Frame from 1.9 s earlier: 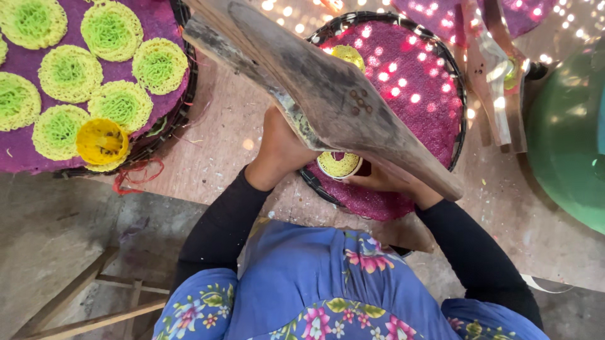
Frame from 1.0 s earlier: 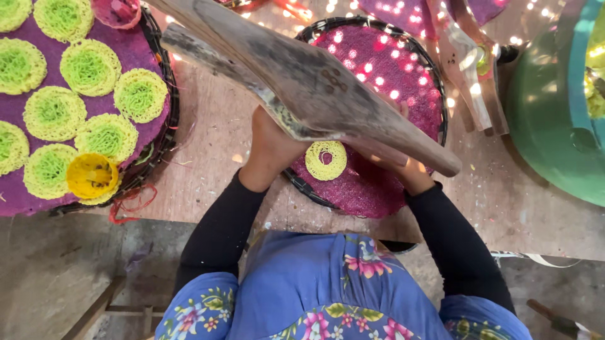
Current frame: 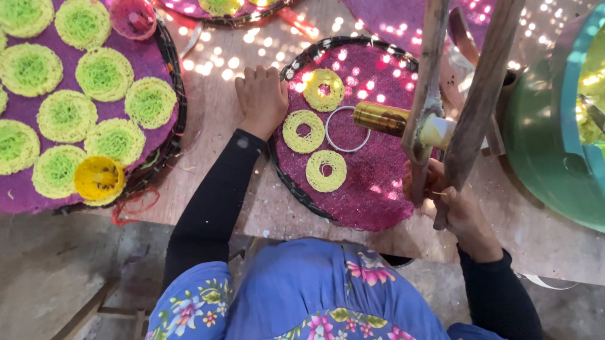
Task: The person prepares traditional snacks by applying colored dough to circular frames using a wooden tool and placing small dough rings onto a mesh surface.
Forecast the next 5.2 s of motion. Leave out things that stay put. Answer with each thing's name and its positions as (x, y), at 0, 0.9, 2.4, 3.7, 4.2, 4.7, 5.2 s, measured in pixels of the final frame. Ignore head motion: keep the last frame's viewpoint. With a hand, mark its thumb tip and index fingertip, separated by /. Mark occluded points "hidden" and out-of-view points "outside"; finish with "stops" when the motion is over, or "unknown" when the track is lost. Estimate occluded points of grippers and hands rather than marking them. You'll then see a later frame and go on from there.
wooden press handle with white plunger: (475, 109) (335, 129) (316, 134) (241, 118) (235, 119) (255, 121) (209, 118)
wooden press handle with brass barrel: (419, 123) (315, 151) (289, 145) (204, 136) (203, 142) (225, 141) (180, 147)
white ring mold: (348, 128) (348, 128) (348, 128) (300, 163) (346, 179) (357, 224) (357, 224)
round woven tray with magenta mesh: (354, 132) (313, 157) (313, 157) (313, 157) (313, 157) (313, 157) (338, 160)
left hand: (285, 85)/(274, 77) (158, 83)/(240, 47) (203, 85)/(230, 109) (282, 138)/(259, 115) (276, 137)/(249, 116) (297, 145)/(261, 113) (267, 132)/(230, 106)
right hand: (454, 194)/(410, 166) (405, 168)/(400, 171) (360, 152)/(383, 158) (306, 182)/(307, 138) (346, 202)/(346, 144) (389, 165)/(400, 140) (414, 128)/(412, 124)

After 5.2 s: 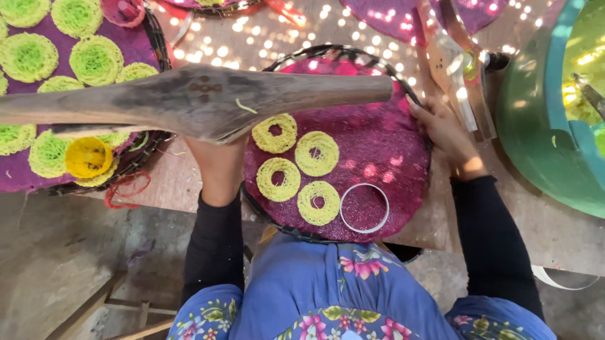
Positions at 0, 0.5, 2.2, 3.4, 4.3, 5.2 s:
wooden press handle with white plunger: (199, 99) (208, 98) (604, 149) (406, 24) (421, 26) (503, 31)
wooden press handle with brass barrel: (170, 130) (181, 134) (387, 188) (366, 142) (406, 135) (510, 95)
round woven tray with magenta mesh: (336, 144) (350, 118) (368, 115) stops
wooden dough spatula: (593, 96) (593, 96) hidden outside outside outside
left hand: (259, 113)/(219, 86) (264, 111)/(227, 87) (399, 212)/(415, 173) (359, 115)/(362, 58) (415, 106)/(409, 74) (523, 109)/(522, 77)
right hand: (411, 108)/(410, 105) (425, 152)/(417, 146) outside outside outside outside/(585, 179)

